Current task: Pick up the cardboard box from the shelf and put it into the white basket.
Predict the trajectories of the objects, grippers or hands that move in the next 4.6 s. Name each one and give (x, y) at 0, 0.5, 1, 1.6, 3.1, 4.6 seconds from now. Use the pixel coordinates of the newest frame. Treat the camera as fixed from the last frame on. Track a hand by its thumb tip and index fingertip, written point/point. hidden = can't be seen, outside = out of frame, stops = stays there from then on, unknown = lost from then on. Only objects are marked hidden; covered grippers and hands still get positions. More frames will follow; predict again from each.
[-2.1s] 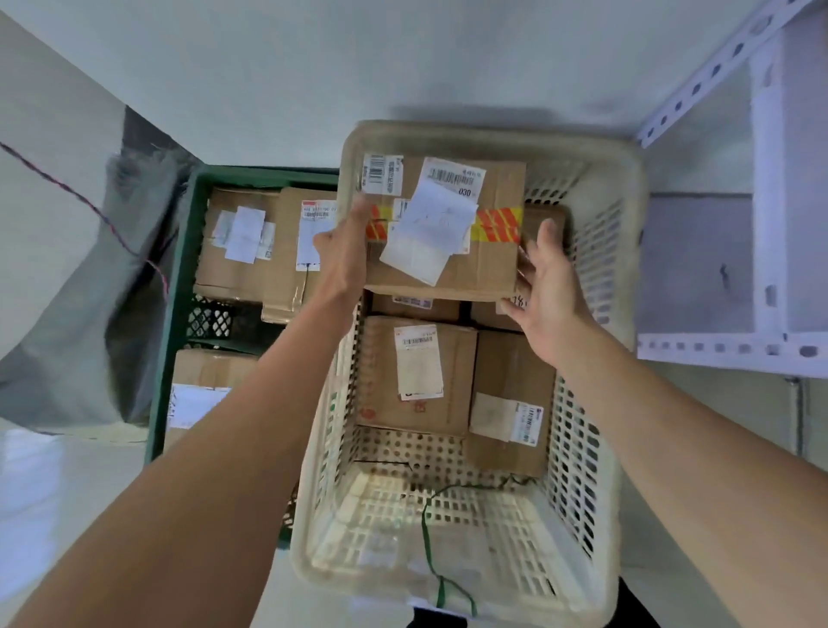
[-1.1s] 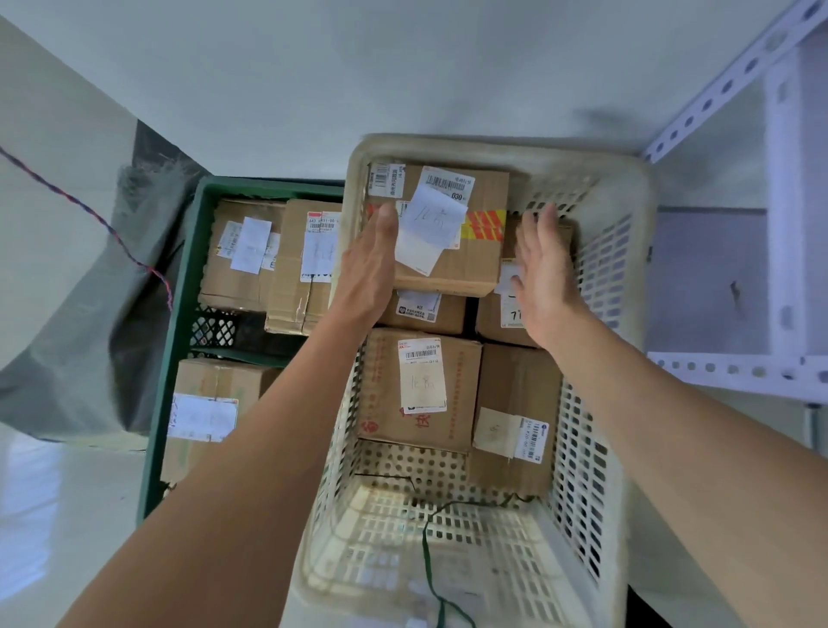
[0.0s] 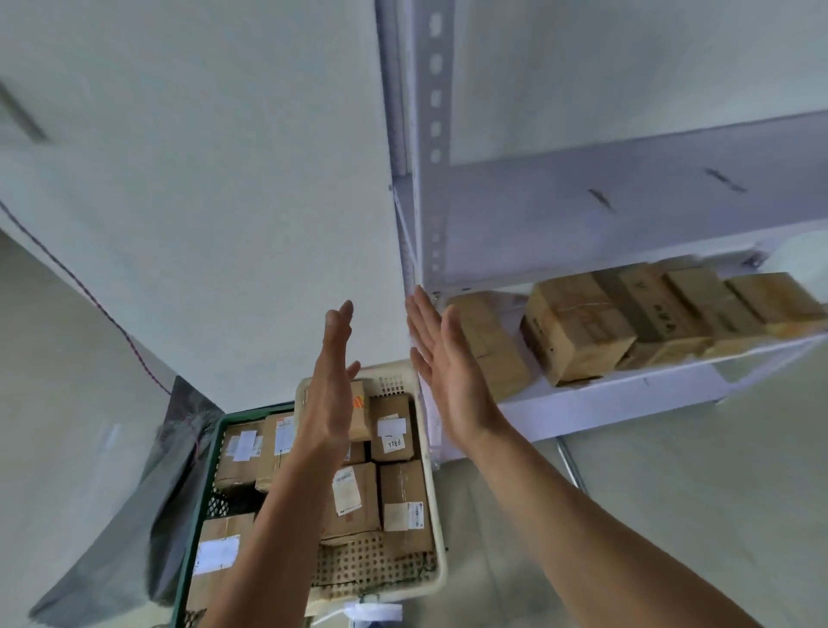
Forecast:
left hand: (333, 315)/(351, 294) (729, 316)/(668, 292) outside outside (770, 277)/(744, 292) (754, 278)/(751, 290)
right hand: (438, 308)/(410, 287) outside/(799, 273) outside outside outside/(812, 276) outside/(813, 277)

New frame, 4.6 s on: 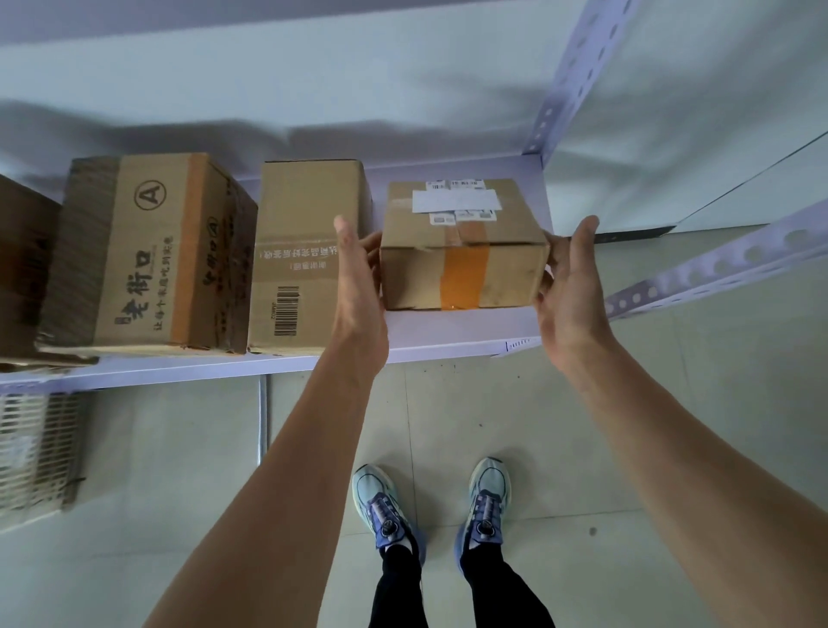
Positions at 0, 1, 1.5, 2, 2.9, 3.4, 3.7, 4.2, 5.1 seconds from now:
small cardboard box with orange tape: (463, 245) (433, 266) outside hidden outside outside outside outside outside
left hand: (342, 220)/(400, 234) (266, 296)/(335, 260) unknown
right hand: (585, 223)/(513, 229) (587, 294)/(508, 249) unknown

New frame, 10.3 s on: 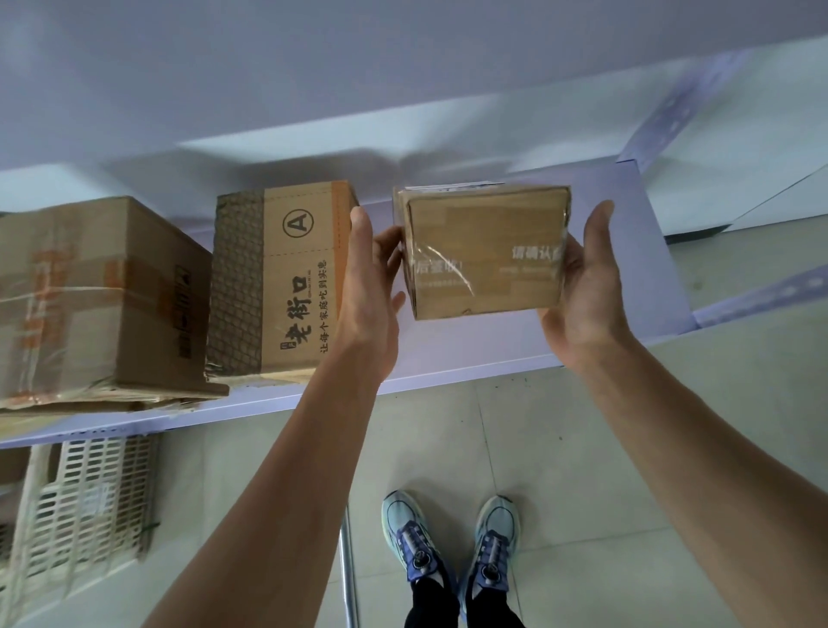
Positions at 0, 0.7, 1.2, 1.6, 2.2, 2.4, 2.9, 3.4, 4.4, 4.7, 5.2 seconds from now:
narrow cardboard box with barcode and handwriting: (484, 250) (462, 310) (461, 293) (377, 420) hidden hidden outside outside outside outside (0, 400)
left hand: (366, 213)/(420, 241) (389, 315)/(437, 318) (368, 313)/(427, 296) (204, 465)/(325, 392) unknown
right hand: (605, 212)/(511, 219) (555, 300)/(499, 298) (568, 309)/(501, 287) (567, 451)/(449, 377) unknown

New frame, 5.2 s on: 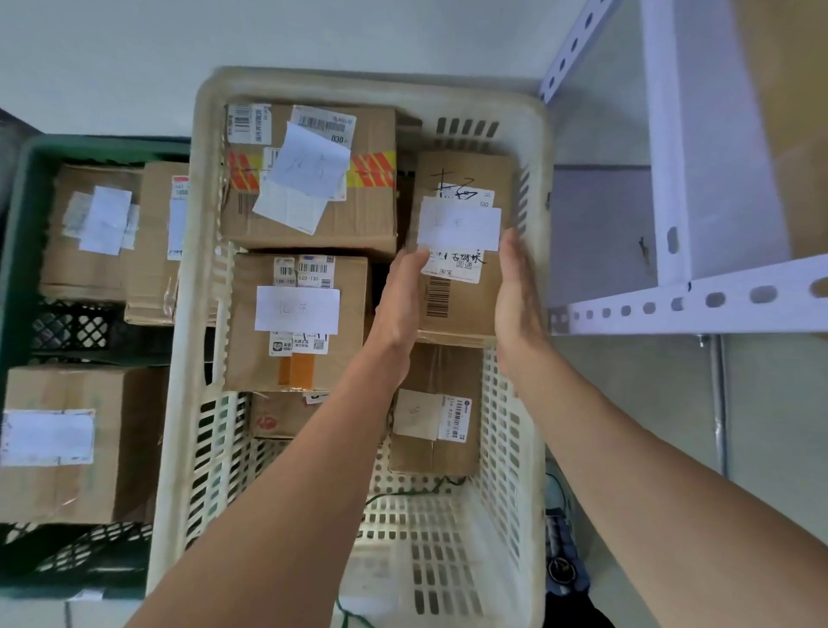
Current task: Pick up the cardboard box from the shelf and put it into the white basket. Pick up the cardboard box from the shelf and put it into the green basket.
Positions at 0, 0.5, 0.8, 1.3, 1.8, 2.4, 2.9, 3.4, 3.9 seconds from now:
left hand: (429, 252)/(436, 261) (432, 250)/(428, 251) (429, 242)/(425, 243) (360, 129)/(392, 147) unknown
right hand: (509, 232)/(512, 225) (490, 231)/(500, 219) (514, 218)/(506, 211) (705, 76)/(563, 106) unknown

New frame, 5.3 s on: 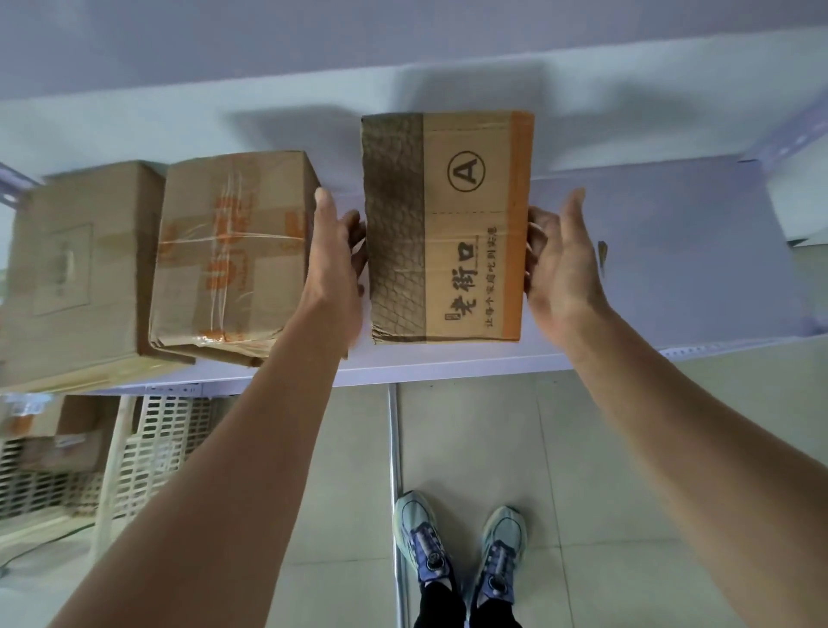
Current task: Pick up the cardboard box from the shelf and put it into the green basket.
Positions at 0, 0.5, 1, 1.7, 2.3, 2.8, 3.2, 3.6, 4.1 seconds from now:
printed cardboard box with dark patterned band: (446, 227) (458, 210) (470, 228) (460, 286) (482, 298) outside hidden hidden hidden
left hand: (323, 195)/(372, 215) (323, 211)/(385, 214) (327, 202)/(404, 218) (357, 287)/(406, 286) (339, 316)/(412, 293) unknown
right hand: (573, 197)/(502, 214) (611, 216)/(525, 212) (616, 207)/(536, 235) (575, 280)/(507, 280) (650, 321)/(549, 293) unknown

